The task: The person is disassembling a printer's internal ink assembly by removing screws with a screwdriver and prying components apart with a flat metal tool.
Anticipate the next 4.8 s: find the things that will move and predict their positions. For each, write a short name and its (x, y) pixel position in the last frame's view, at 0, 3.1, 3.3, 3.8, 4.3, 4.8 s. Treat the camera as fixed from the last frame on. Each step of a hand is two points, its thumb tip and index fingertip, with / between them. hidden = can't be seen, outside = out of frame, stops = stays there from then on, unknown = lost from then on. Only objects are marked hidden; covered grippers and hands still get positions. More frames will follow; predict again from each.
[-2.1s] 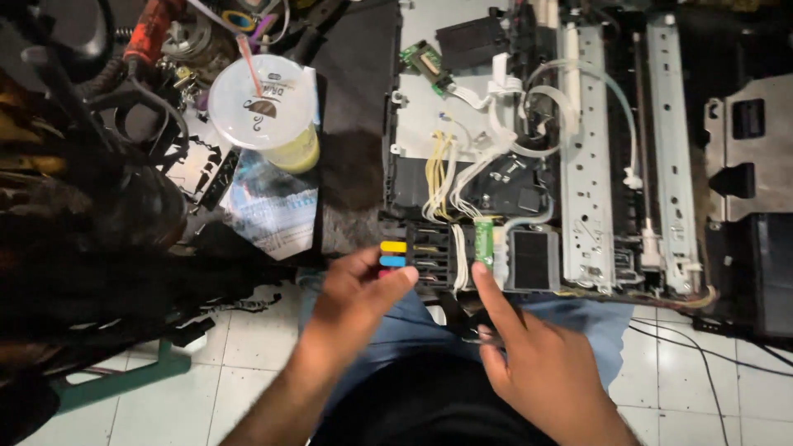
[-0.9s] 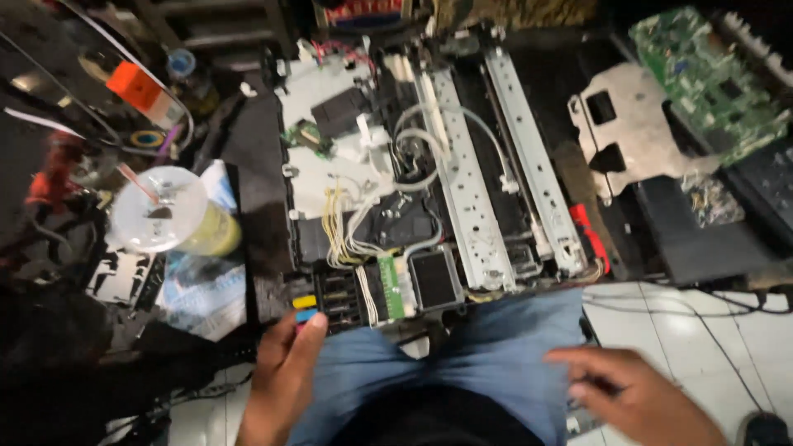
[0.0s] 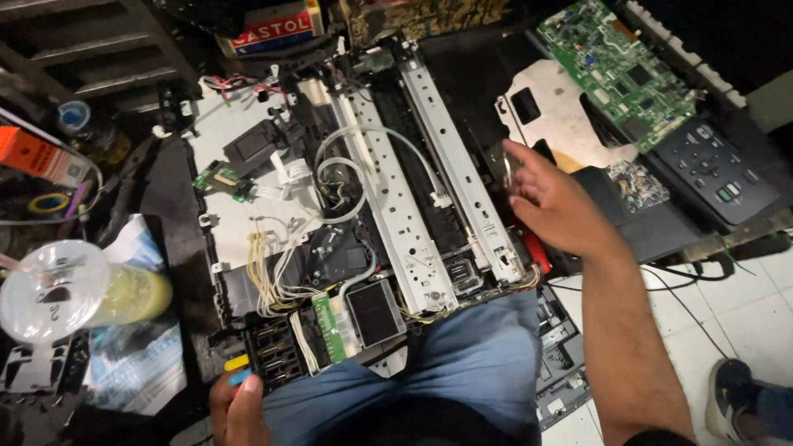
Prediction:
open printer chassis: (347, 198) (347, 205) (346, 210) (338, 214) (336, 207) (324, 204)
red-handled screwdriver: (530, 244) (529, 228) (524, 228) (530, 225) (544, 219) (480, 198)
left hand: (249, 380)/(255, 388) (267, 391)/(270, 385) (259, 394)/(274, 388) (263, 390)/(278, 412) (269, 395)/(280, 393) (273, 397)/(268, 372)
right hand: (510, 201)/(500, 141) (543, 273)/(545, 232) (543, 268)/(543, 232) unknown

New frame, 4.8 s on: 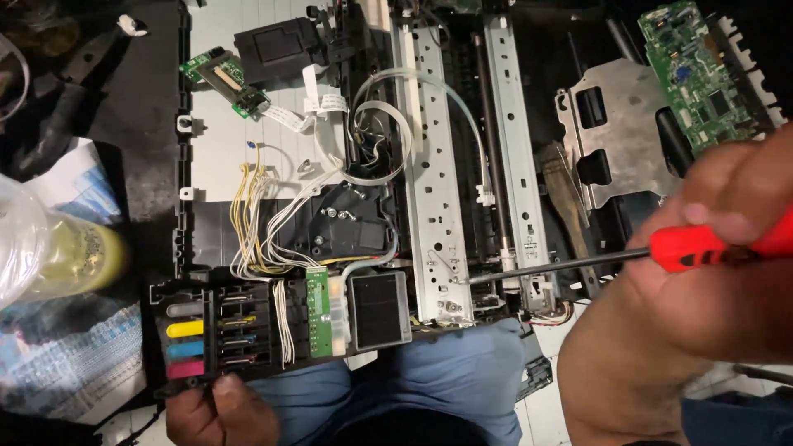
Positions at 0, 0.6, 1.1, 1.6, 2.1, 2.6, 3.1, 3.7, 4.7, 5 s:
open printer chassis: (353, 161) (354, 164) (354, 164) (355, 164) (358, 160) (371, 185) stops
red-handled screwdriver: (682, 249) (684, 256) (676, 261) (655, 252) (682, 273) outside outside outside outside outside
left hand: (220, 382)/(217, 345) (225, 379)/(195, 353) (224, 380)/(200, 351) (227, 371)/(201, 343) (231, 368)/(220, 345) (219, 396)/(149, 376) (475, 346)/(443, 326) (470, 335)/(421, 302) (472, 333)/(411, 307) (469, 328)/(418, 320)
right hand: outside/(741, 255) outside/(746, 252) outside/(790, 230) outside outside unknown

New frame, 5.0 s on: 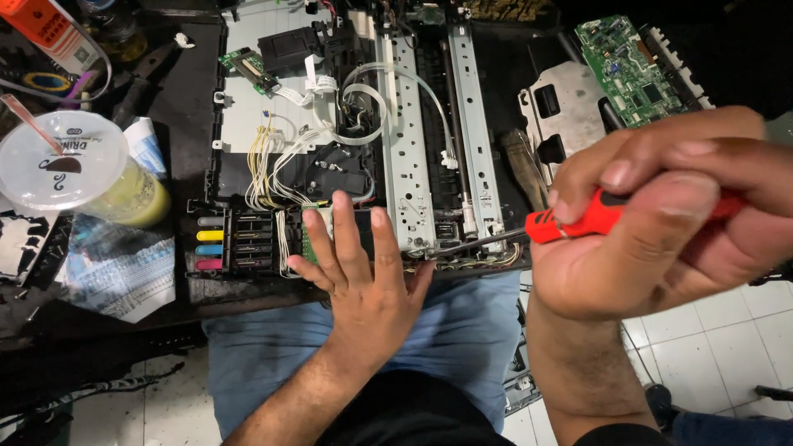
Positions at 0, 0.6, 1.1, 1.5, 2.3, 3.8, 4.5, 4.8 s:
red-handled screwdriver: (554, 224) (552, 216) (543, 211) (532, 202) (524, 221) (521, 227) (536, 212) (531, 203)
left hand: (431, 254)/(378, 213) (433, 253)/(368, 236) (436, 256)/(368, 236) (438, 254)/(368, 235) (436, 256)/(367, 236) (437, 254)/(365, 224) (423, 261)/(360, 205) (416, 258)/(362, 205)
right hand: (693, 173)/(687, 158) (703, 158)/(677, 146) (698, 171)/(635, 179) (693, 185)/(617, 191) (562, 245)/(540, 178) (580, 237)/(548, 150) (552, 226)/(577, 156) (541, 226)/(588, 150)

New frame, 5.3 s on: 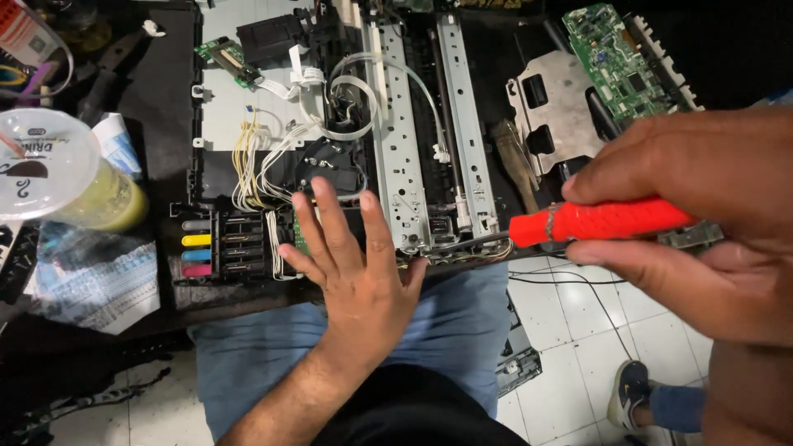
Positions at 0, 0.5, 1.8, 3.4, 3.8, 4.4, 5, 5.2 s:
red-handled screwdriver: (543, 227) (550, 218) (616, 177) (521, 155) (489, 173) stops
flat metal tweezers: hidden hidden hidden hidden hidden hidden (520, 135) (566, 147)
left hand: (425, 253)/(365, 198) (428, 263)/(376, 198) (533, 234)/(529, 230) unknown
right hand: (562, 234)/(557, 182) (573, 244)/(609, 185) (657, 139)/(710, 79) (528, 159)/(557, 170) (536, 164)/(545, 162) (530, 164)/(535, 147) (527, 149)/(532, 153) (570, 153)/(572, 154)

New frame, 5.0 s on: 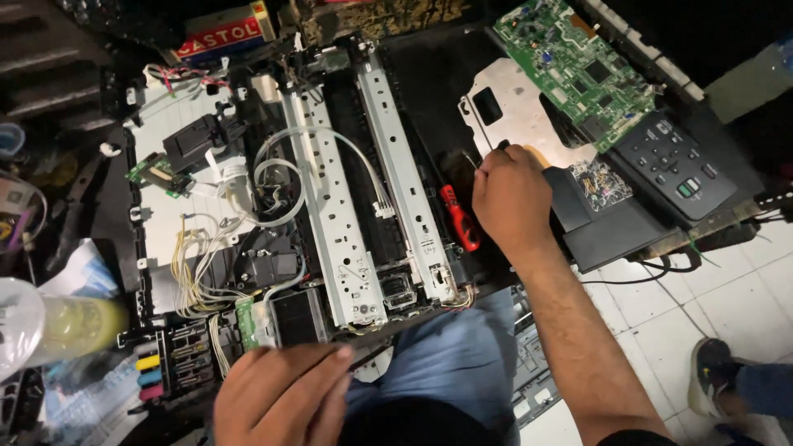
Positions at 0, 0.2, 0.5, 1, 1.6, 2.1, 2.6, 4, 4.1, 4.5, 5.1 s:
flat metal tweezers: (472, 162) (511, 177) (505, 225) (495, 312) (466, 282) (465, 296) (461, 296) (499, 319) (507, 324) (524, 316) (521, 357)
small white plastic clip: hidden hidden hidden hidden hidden hidden hidden (440, 268) (438, 258) (397, 257) (443, 390)
left hand: (350, 368)/(351, 355) (406, 324)/(406, 298) (435, 292)/(435, 267) (445, 295)/(438, 258) (404, 266)/(433, 263) (405, 262)/(409, 255) (436, 289)/(440, 265) (447, 272)/(445, 270) (445, 265)/(442, 262) (403, 261)/(400, 258) (442, 378)/(449, 364)
right hand: (483, 176)/(488, 179) (516, 182)/(518, 183) (520, 303)/(502, 285) (485, 323)/(482, 301) (474, 307)/(477, 287) (465, 309)/(469, 303) (462, 307)/(466, 302) (488, 320)/(496, 328) (501, 323)/(506, 327) (510, 322)/(507, 307) (487, 366)/(486, 348)

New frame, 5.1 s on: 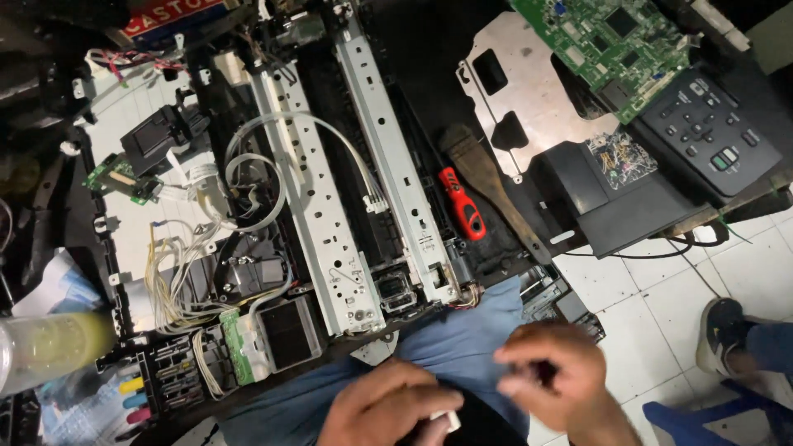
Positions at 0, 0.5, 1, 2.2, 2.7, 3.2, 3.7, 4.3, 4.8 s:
flat metal tweezers: (535, 369) hidden hidden (456, 299) (449, 336) (384, 373) (364, 380) (159, 405) (152, 404)
small white plastic clip: (449, 420) (440, 407) (455, 354) (430, 272) (417, 347) (418, 442) outside outside outside
wooden-handled brush: (488, 185) (488, 185) (488, 185) (488, 185) (488, 185) (488, 185) (488, 185) (485, 180) (548, 217)
left hand: (447, 406)/(455, 388) (435, 398)/(432, 379) (411, 402)/(411, 351) (398, 305)/(394, 278) (424, 376)/(409, 337) (422, 428)/(431, 430) (374, 445)/(380, 442) outside/(240, 429) (219, 429)/(237, 408)
right hand: (498, 378)/(496, 358) (436, 405)/(430, 389) (463, 357)/(463, 340) (457, 272)/(439, 272) (413, 353)/(410, 344) (400, 395)/(370, 353) (490, 284)/(496, 236) (519, 248)/(505, 209) (591, 311)/(572, 244)

